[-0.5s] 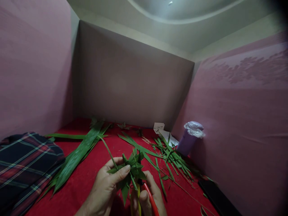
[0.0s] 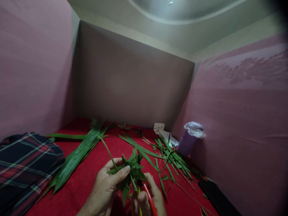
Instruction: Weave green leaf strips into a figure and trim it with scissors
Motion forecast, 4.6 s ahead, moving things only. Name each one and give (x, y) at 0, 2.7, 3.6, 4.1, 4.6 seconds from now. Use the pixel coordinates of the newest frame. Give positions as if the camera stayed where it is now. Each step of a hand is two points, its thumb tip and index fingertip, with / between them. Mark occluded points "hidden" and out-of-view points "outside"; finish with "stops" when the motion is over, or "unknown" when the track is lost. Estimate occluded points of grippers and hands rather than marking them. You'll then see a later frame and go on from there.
woven green leaf figure: (131, 172) (124, 174) (125, 178) stops
red and yellow handled scissors: (142, 186) hidden (135, 197) stops
left hand: (133, 167)/(124, 161) (126, 166)/(127, 145) (128, 164)/(125, 151) stops

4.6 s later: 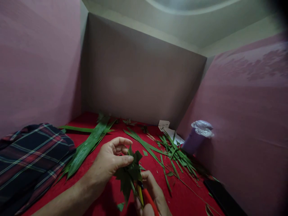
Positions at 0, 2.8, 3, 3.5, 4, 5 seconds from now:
woven green leaf figure: (130, 170) (135, 176) (134, 176) (135, 177) (135, 177) (138, 185)
red and yellow handled scissors: (141, 187) hidden hidden hidden (150, 180) (154, 168)
left hand: (134, 158)/(131, 145) (139, 165)/(133, 155) (138, 164)/(132, 155) (139, 165)/(133, 156) (138, 163)/(131, 153) (142, 165)/(140, 149)

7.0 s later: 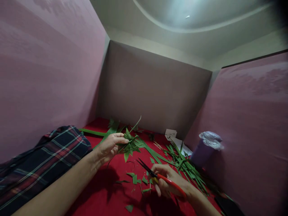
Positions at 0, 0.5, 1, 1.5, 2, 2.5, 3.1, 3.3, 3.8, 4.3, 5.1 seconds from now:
woven green leaf figure: (130, 143) (132, 151) (134, 153) (135, 155) (134, 153) (132, 152) stops
red and yellow handled scissors: (155, 176) (153, 179) (155, 178) (155, 180) (155, 179) (155, 179) (155, 180) (155, 180) (155, 180) (154, 182) (153, 186)
left hand: (130, 142)/(127, 140) (132, 148)/(129, 146) (133, 151)/(131, 148) (135, 152)/(132, 150) (134, 150)/(130, 148) stops
right hand: (159, 183)/(151, 180) (152, 192)/(152, 184) (152, 191)/(153, 183) (152, 192)/(152, 180) (153, 191)/(152, 182) (152, 191)/(152, 182) (152, 192)/(153, 181) (152, 192)/(152, 182) (152, 193)/(153, 182) (154, 194)/(152, 184) (151, 198)/(152, 189)

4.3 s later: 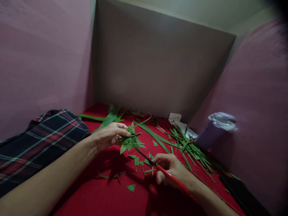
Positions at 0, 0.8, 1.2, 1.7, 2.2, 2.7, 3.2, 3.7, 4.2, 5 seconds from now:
woven green leaf figure: (130, 138) (130, 137) (130, 130) (131, 126) (133, 128) (143, 140) (144, 142) (152, 140) (149, 141) (148, 140)
red and yellow handled scissors: (156, 166) (154, 169) (153, 158) (155, 150) (152, 151) (159, 148) stops
left hand: (131, 135)/(129, 131) (131, 134)/(128, 131) (129, 129)/(125, 122) (129, 129)/(130, 120) (132, 132)/(131, 123) (144, 143)/(139, 132) (146, 145)/(139, 135) (144, 137)/(146, 139) (145, 141)/(145, 143) (148, 140)/(147, 141)
right hand: (155, 176)/(154, 166) (152, 180)/(153, 171) (157, 166)/(152, 156) (157, 159)/(152, 150) (156, 162)/(149, 152) (153, 141)/(151, 140) (152, 144)/(153, 142) (161, 144)/(162, 143) (163, 140)/(159, 143) (157, 144)/(156, 148)

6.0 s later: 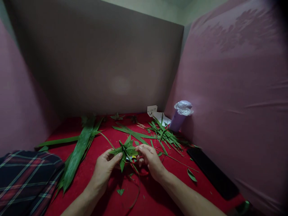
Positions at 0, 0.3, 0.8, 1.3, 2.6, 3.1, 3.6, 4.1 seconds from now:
right hand: (139, 146)/(137, 151) (135, 151)/(137, 153) (136, 151)/(137, 151) (136, 150)/(138, 151) (135, 152)/(137, 152) (135, 152)/(137, 153) (134, 153)/(137, 154) (133, 155)/(136, 155)

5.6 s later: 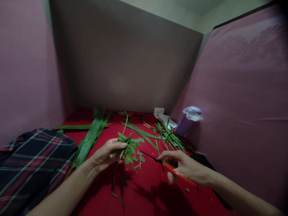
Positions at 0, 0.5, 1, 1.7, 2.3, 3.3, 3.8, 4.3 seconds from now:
woven green leaf figure: (130, 146) (131, 150) (132, 151) (132, 152) stops
left hand: (128, 145)/(127, 147) (129, 148)/(130, 151) (129, 150)/(130, 151) (130, 151)/(131, 152) stops
right hand: (167, 179)/(160, 167) (163, 177)/(157, 170) (163, 177)/(156, 169) (163, 175)/(156, 170) (163, 176)/(157, 172) (168, 189)/(159, 173) (167, 184)/(159, 172) (164, 180)/(159, 174)

